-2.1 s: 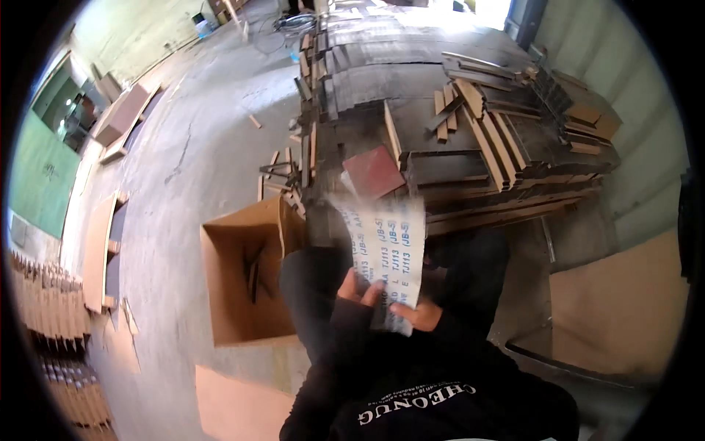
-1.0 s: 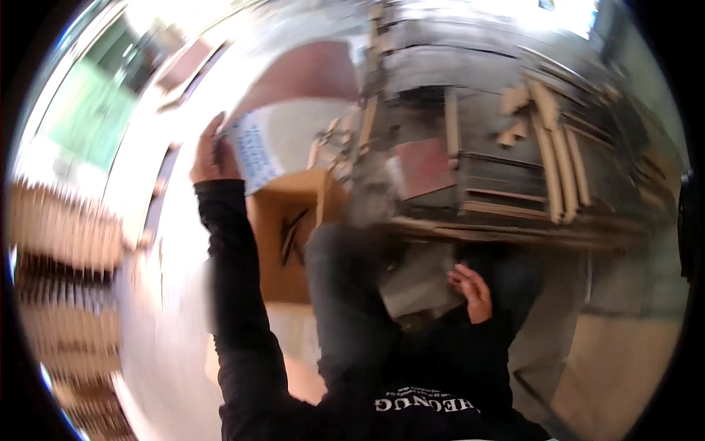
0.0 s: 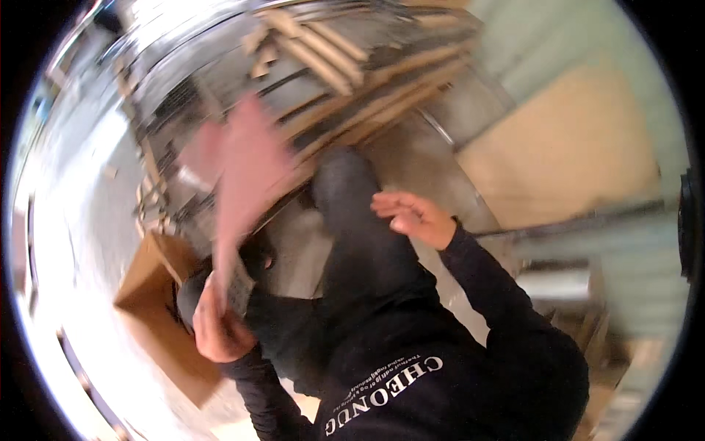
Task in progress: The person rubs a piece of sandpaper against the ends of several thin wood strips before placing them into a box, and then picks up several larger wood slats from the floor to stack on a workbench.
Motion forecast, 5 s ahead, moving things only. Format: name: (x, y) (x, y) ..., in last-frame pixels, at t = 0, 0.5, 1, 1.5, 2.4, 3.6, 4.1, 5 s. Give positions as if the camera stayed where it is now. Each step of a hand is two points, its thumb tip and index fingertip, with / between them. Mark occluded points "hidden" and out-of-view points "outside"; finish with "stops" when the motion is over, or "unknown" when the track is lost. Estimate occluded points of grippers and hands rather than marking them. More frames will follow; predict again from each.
large sandpaper sheet with printed back: (247, 182) (491, 208) (390, 221) (388, 187) hidden hidden hidden hidden
folded red sandpaper square: (202, 154) (202, 154) (202, 154) (207, 144) (213, 161) (244, 169) (222, 153) (256, 146)
open cardboard box: (163, 314) (163, 314) (163, 314) (163, 314) (163, 314) (187, 306) (214, 380) (255, 419)
left hand: (219, 307)/(210, 288) (431, 234)/(448, 216) (257, 284)/(254, 272) (212, 175)/(200, 151) (188, 175)/(184, 170) (246, 319)/(235, 316) (265, 401)/(258, 401) (166, 269)/(164, 278)
right hand: (394, 220)/(380, 194) (479, 217)/(477, 209) (408, 218)/(411, 215) (391, 177)/(392, 167) (251, 186)/(248, 187) (270, 183)/(262, 187) (252, 157)/(246, 162) (169, 251)/(170, 241)

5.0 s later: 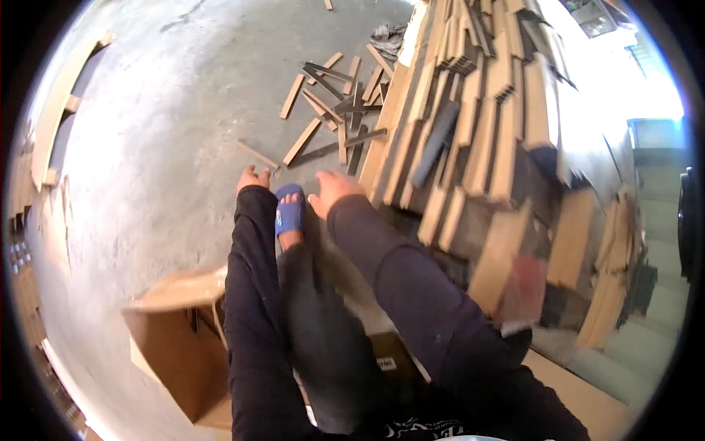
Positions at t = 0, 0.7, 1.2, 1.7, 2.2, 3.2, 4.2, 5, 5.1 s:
bunch of tan and black wood slats: (334, 110) (334, 110) (334, 110) (334, 110) (334, 110) (334, 110) (321, 155) (304, 157) (309, 143)
black-faced wood slat: (259, 155) (252, 86) (251, 57) (256, 59) (255, 57) (289, 100) (284, 126) stops
tan wood slat: (380, 60) (380, 60) (383, 64) outside (346, 22) (334, 84) (358, 154) (366, 146) (367, 134)
tan wood slat: (328, 4) (328, 4) (328, 4) outside (339, 19) hidden hidden hidden hidden
left hand: (266, 174)/(250, 173) (258, 102)/(256, 101) (251, 69)/(244, 59) (253, 71)/(246, 62) (254, 68)/(247, 59) (282, 113)/(276, 107) (296, 168)/(294, 160) (251, 172)/(250, 150) (274, 155)/(269, 129)
right hand: (312, 197)/(321, 181) (348, 94)/(353, 94) (385, 72)/(395, 70) (322, 4)/outside (346, 31)/(354, 24) (332, 98)/(337, 97) (344, 175)/(370, 162) (345, 171)/(369, 162) (342, 157)/(367, 146)

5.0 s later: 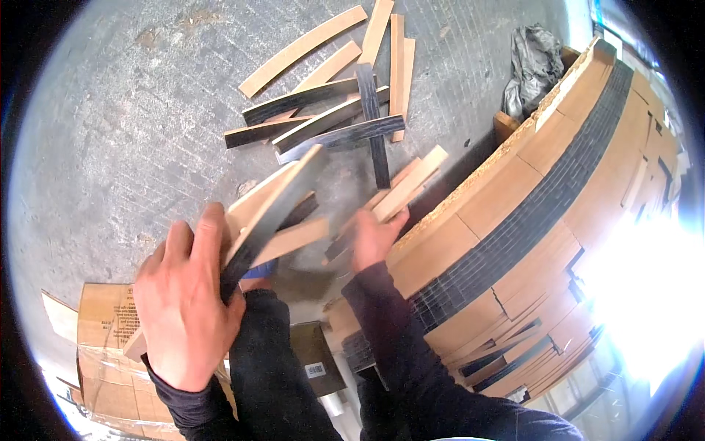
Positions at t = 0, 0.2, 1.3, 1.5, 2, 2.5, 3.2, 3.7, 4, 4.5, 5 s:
bunch of tan and black wood slats: (308, 165) (330, 140) (362, 99) (363, 97) (337, 94) (311, 152) outside (585, 361) (570, 332) (552, 341) (551, 353)
tan wood slat: (408, 185) (429, 194) hidden hidden hidden hidden hidden hidden hidden hidden hidden
left hand: (225, 281)/(216, 211) (274, 223)/(277, 142) (368, 122)/(326, 89) (372, 131)/(328, 89) (363, 128)/(330, 85) (318, 181)/(300, 151) outside (574, 384)/(583, 371) (567, 345)/(569, 332) (564, 338)/(569, 327) (516, 438)/(524, 433)
right hand: (362, 211)/(394, 200) (376, 208)/(413, 198) (393, 114)/(372, 99) (391, 113)/(367, 100) (397, 105)/(374, 95) (342, 163)/(332, 152) outside (576, 376)/(574, 360) (567, 346)/(562, 332) (547, 357)/(546, 345) (466, 431)/(457, 433)

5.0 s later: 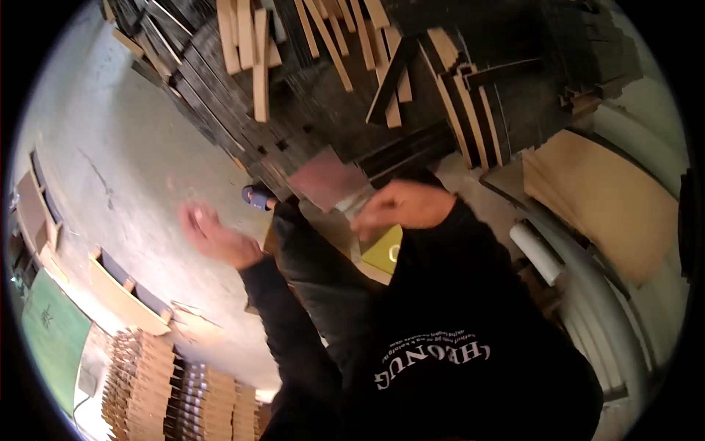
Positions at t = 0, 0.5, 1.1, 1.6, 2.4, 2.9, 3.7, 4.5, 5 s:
folded red sandpaper square: (328, 180) (328, 180) (328, 180) (328, 180) (328, 180) (328, 180) (315, 181) (309, 173) (309, 173)
open cardboard box: (329, 295) (329, 295) (329, 295) (329, 295) (329, 295) (276, 278) (277, 292) stops
thin dark-faced wood strip: hidden (216, 144) (216, 144) hidden hidden hidden (210, 145) (302, 206) (294, 174)
left hand: (201, 211)/(191, 204) (359, 227)/(355, 223) (365, 201)/(361, 187) (343, 181)/(334, 173) (342, 262)/(334, 261) (297, 259)/(288, 260) (225, 150)/(216, 147) (303, 205)/(289, 198) (297, 179)/(286, 166)
right hand: (371, 220)/(363, 227) (372, 228)/(370, 216) (357, 188)/(353, 176) (355, 192)/(351, 182) (380, 229)/(375, 222) (378, 218)/(375, 213) (332, 215)/(323, 190) (326, 186)/(316, 168) (317, 181)/(308, 160)

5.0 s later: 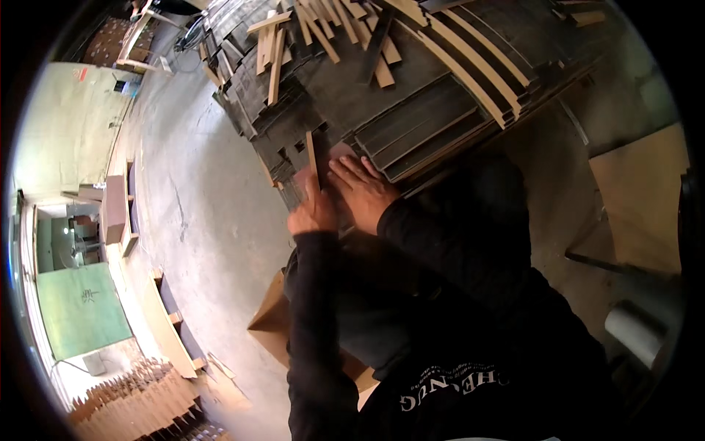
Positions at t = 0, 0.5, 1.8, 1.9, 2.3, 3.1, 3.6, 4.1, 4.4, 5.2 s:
thin dark-faced wood strip: (314, 161) (332, 190) (332, 198) (331, 202) (332, 201) (342, 182) (290, 328) hidden hidden hidden
thin tan wood strip: (269, 156) (269, 156) (269, 156) (269, 156) (269, 156) (269, 156) (269, 156) (272, 147) (274, 145) (279, 205)
left hand: (331, 194)/(321, 175) (341, 207)/(325, 180) (337, 235)/(320, 215) (337, 234)/(320, 213) (334, 228)/(320, 208) (346, 216)/(327, 194) (293, 328)/(270, 326) (288, 159)/(280, 159) (291, 159)/(287, 157) (286, 225)/(295, 211)
right hand: (350, 196)/(342, 169) (352, 199)/(343, 170) (351, 194)/(343, 167) (352, 194)/(344, 167) (352, 199)/(343, 171) (356, 194)/(345, 169) (359, 190)/(346, 164) (366, 192)/(350, 167) (359, 192)/(344, 166) (355, 188)/(345, 163)

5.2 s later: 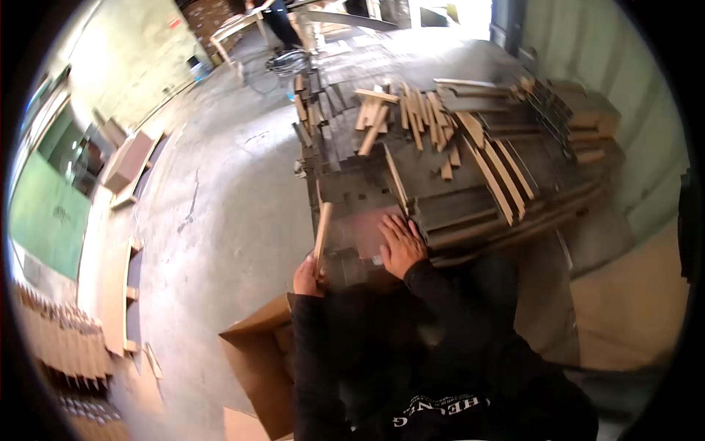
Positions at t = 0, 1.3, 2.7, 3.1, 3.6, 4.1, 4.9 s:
thin tan wood strip: (322, 235) (360, 215) (365, 230) (378, 235) (378, 226) (281, 340) hidden
left hand: (313, 256)/(324, 249) (360, 249)/(354, 230) (367, 264)/(356, 242) (369, 277)/(363, 247) (369, 269)/(362, 243) (299, 374)/(279, 356) (334, 213)/(333, 219)

